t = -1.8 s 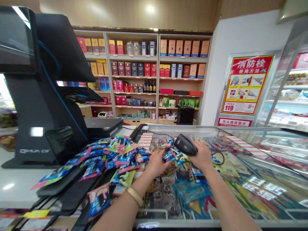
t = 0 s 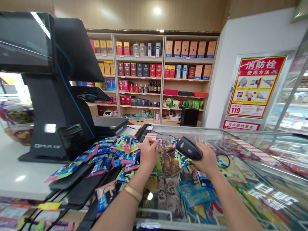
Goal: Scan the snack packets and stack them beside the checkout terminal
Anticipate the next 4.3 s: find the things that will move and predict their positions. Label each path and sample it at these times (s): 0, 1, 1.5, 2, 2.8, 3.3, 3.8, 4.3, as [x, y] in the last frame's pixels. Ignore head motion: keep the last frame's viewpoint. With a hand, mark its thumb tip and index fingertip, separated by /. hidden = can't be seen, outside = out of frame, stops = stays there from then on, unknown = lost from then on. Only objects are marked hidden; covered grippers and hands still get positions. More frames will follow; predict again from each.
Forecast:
black barcode scanner: [189, 149] [198, 143] [197, 144] [187, 150] [190, 149] [199, 143] [204, 142] [204, 142]
blue and green snack packet: hidden hidden [173, 146] [161, 142] [159, 140] [151, 139] [159, 162] [159, 162]
left hand: [154, 149]/[158, 142] [185, 167]/[185, 154] [172, 149]/[173, 147] [165, 143]/[163, 141] [160, 140]/[160, 135] [156, 147]/[154, 138] [206, 198]/[208, 177] [201, 180]/[200, 170]
right hand: [194, 155]/[190, 150] [201, 149]/[200, 146] [200, 150]/[199, 146] [193, 155]/[190, 152] [193, 154]/[192, 151] [201, 149]/[201, 147] [206, 148]/[207, 143] [206, 149]/[206, 144]

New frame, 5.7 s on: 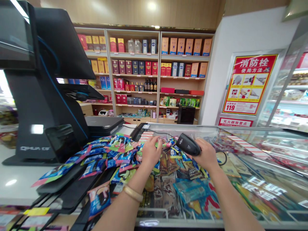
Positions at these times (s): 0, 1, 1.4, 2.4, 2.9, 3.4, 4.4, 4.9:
black barcode scanner: [188, 144] [203, 137] [203, 138] [180, 151] [194, 141] [194, 140] [178, 149] [179, 149]
blue and green snack packet: [158, 144] [154, 161] [154, 161] hidden hidden hidden hidden hidden
blue and green snack packet: hidden hidden [182, 151] [157, 145] [143, 143] hidden hidden hidden
blue snack packet: hidden hidden hidden hidden hidden [170, 143] [162, 140] [157, 138]
left hand: [160, 140]/[161, 138] [198, 181]/[195, 159] [179, 148]/[179, 146] [158, 137]/[161, 134] [151, 146]/[147, 138] [168, 149]/[171, 139] unknown
right hand: [192, 151]/[190, 146] [204, 143]/[207, 141] [203, 144]/[206, 141] [185, 157]/[181, 154] [195, 147]/[195, 143] [197, 146]/[197, 143] [184, 155]/[182, 152] [183, 155]/[181, 151]

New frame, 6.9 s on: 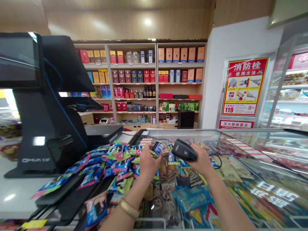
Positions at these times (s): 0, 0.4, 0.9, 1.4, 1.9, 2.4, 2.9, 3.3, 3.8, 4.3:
black barcode scanner: [184, 151] [180, 154] [183, 152] [194, 145] [195, 143] [194, 143] [192, 144] [190, 144] [185, 149] [180, 154]
blue and green snack packet: [157, 149] [155, 149] [136, 144] [132, 147] stops
blue and green snack packet: hidden hidden hidden hidden hidden hidden hidden [171, 167] [157, 150] [154, 149]
left hand: [158, 153]/[154, 147] [156, 154]/[152, 147] [140, 147]/[132, 142] [155, 150]/[152, 139] [176, 141]/[174, 140] unknown
right hand: [186, 156]/[186, 154] [184, 160]/[181, 156] [186, 157]/[186, 156] [196, 150]/[197, 149] [197, 149]/[198, 146] [198, 149]/[198, 146] [195, 150]/[195, 147] [193, 150]/[193, 147] [189, 154]/[188, 151] [183, 159]/[182, 156]

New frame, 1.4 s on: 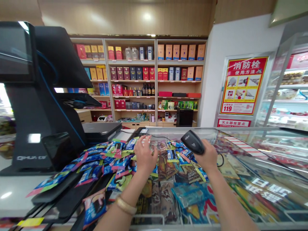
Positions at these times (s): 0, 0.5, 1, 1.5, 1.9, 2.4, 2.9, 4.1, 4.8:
black barcode scanner: [193, 142] [194, 141] [193, 141] [191, 141] [189, 142] [184, 146] [179, 151] [176, 153] [187, 145]
blue and green snack packet: hidden hidden hidden hidden [169, 164] [155, 148] [153, 147] [153, 145] [145, 148]
left hand: [154, 148]/[151, 137] [175, 139]/[173, 137] unknown
right hand: [194, 147]/[195, 146] [196, 147]/[197, 144] [197, 146]/[196, 143] [194, 147]/[194, 144] [192, 147]/[192, 145] [188, 151]/[187, 149] [182, 156]/[181, 154] [178, 159]/[179, 155] [190, 150]/[189, 146]

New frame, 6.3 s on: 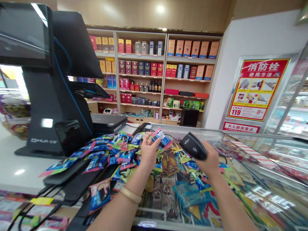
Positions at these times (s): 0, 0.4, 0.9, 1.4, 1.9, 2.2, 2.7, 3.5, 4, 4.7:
black barcode scanner: [193, 146] [182, 152] [184, 150] [194, 144] [192, 144] [195, 143] [185, 149] [191, 146] [199, 142] [196, 143]
blue and pink snack packet: [161, 139] [159, 145] [156, 146] [152, 150] [152, 150] [152, 150] hidden hidden hidden hidden
blue and green snack packet: hidden hidden hidden hidden [179, 151] [178, 149] [160, 141] [156, 142] [155, 154] [155, 154]
left hand: [160, 138]/[153, 135] [157, 138]/[156, 137] [155, 143]/[156, 138] [173, 154]/[176, 147] [182, 165]/[187, 156] [179, 155]/[180, 146] [165, 144]/[162, 135] [160, 147]/[162, 140] [179, 163]/[184, 156] [190, 183]/[195, 177]
right hand: [196, 153]/[195, 148] [186, 158]/[184, 155] [189, 157]/[187, 153] [196, 150]/[196, 146] [194, 150]/[195, 149] [197, 149]/[198, 147] [187, 156]/[187, 153] [192, 152]/[192, 150] [198, 148]/[201, 147] [197, 150]/[198, 147]

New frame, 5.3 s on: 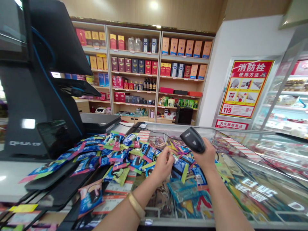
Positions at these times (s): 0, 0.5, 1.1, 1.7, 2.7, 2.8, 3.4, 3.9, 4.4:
black barcode scanner: [193, 140] [187, 143] [177, 150] [198, 138] [195, 139] [196, 139] [184, 145] [180, 149] [182, 146]
blue and green snack packet: [171, 151] [159, 143] [154, 141] [148, 162] hidden hidden hidden hidden hidden
blue snack packet: hidden hidden hidden hidden [195, 172] [189, 164] [162, 141] stops
left hand: [174, 156]/[173, 158] [163, 146]/[158, 143] [156, 144]/[153, 141] [148, 168]/[151, 156] [195, 183]/[194, 169] [194, 174]/[190, 160] [165, 147]/[160, 134] [161, 150]/[157, 136] [163, 148]/[159, 137]
right hand: [192, 145]/[195, 144] [188, 150]/[188, 147] [178, 156]/[179, 153] [196, 144]/[200, 143] [195, 145]/[198, 145] [196, 145]/[198, 145] [186, 151]/[186, 148] [183, 155]/[182, 153] [184, 153]/[183, 149]

